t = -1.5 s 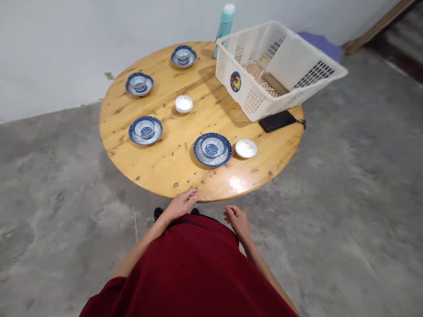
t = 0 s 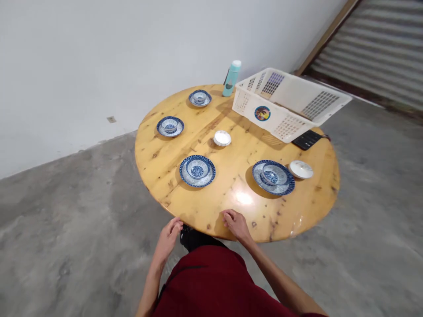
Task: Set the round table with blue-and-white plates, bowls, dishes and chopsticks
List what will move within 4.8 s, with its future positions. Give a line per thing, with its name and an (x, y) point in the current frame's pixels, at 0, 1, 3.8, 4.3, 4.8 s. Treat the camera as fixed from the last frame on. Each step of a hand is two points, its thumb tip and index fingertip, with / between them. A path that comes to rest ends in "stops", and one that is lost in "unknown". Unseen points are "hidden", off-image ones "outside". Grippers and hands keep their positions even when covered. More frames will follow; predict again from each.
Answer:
small white dish: (222, 137) (222, 137) (227, 133) (246, 150) (231, 181)
left hand: (180, 223)/(181, 219) (172, 167)/(174, 170) (224, 129)/(223, 126) (234, 152)/(238, 142) (224, 186)/(226, 179)
right hand: (224, 214)/(221, 216) (213, 201)/(211, 203) (231, 137)/(233, 139) (251, 156)/(250, 159) (240, 186)/(238, 186)

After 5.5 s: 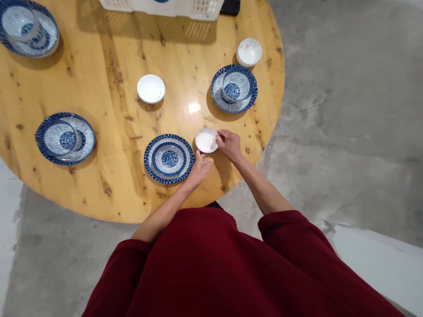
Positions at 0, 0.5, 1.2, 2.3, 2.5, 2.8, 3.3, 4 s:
left hand: (215, 160)/(206, 145) (216, 160)/(205, 146) (188, 196)/(190, 188) (168, 217)/(168, 204) (179, 219)/(177, 205) (180, 227)/(178, 215) (162, 233)/(161, 219) (80, 246)/(94, 230)
right hand: (217, 137)/(213, 135) (218, 138)/(212, 136) (237, 160)/(232, 160) (216, 205)/(211, 203) (226, 212)/(221, 209) (228, 212)/(223, 208) (213, 215)/(209, 211) (137, 224)/(140, 222)

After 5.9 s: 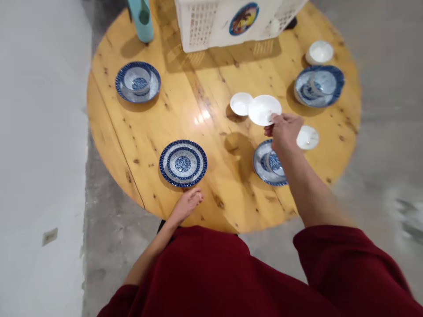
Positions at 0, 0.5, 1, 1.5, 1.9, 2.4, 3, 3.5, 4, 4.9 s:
small white dish: (264, 110) (225, 170) (223, 172) (223, 171) (223, 170) (223, 168) (222, 173) stops
small white dish: (241, 104) (241, 104) (241, 104) (241, 104) (241, 104) (241, 104) (241, 104) (238, 95) (219, 123) (169, 203)
left hand: (202, 192)/(202, 190) (208, 194)/(209, 183) (219, 187)/(218, 171) (220, 188)/(219, 173) (221, 188)/(221, 174) (221, 187)/(221, 174) (206, 196)/(204, 201) (203, 193)/(202, 198) (200, 201)/(200, 205) (165, 202)/(169, 203)
right hand: (269, 120)/(266, 125) (232, 173)/(230, 180) (231, 175)/(229, 180) (232, 176)/(229, 174) (233, 175)/(230, 170) (235, 172)/(230, 167) (254, 136)/(250, 136) (241, 105)/(238, 112) (224, 132)/(227, 130) (182, 202)/(183, 199)

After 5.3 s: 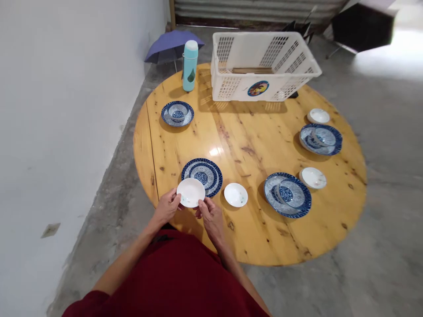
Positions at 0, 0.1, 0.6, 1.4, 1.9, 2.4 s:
small white dish: (190, 192) (186, 178) (175, 138) (180, 137) (179, 135) (181, 132)
left hand: (183, 194)/(184, 195) (179, 182)/(181, 183) (172, 144)/(174, 145) (176, 142)/(178, 142) (174, 140)/(176, 143) (165, 154)/(167, 154)
right hand: (199, 200)/(196, 202) (200, 198)/(197, 198) (174, 161)/(176, 161) (169, 162)/(172, 162) (171, 169)/(174, 169) (187, 212)/(187, 216)

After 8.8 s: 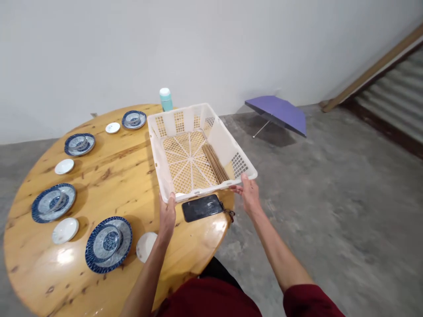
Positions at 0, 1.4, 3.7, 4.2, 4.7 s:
white plastic basket: (197, 153) (195, 142) (191, 149) stops
bundle of wooden chopsticks: (215, 164) (215, 164) (205, 159) (206, 164) hidden
left hand: (172, 192)/(167, 185) (170, 180)/(167, 176) (174, 233)/(175, 228) (171, 244)/(173, 239) (163, 256)/(166, 249)
right hand: (241, 173)/(239, 176) (236, 165)/(234, 168) (206, 167)/(210, 159) (204, 169)/(207, 166) unknown

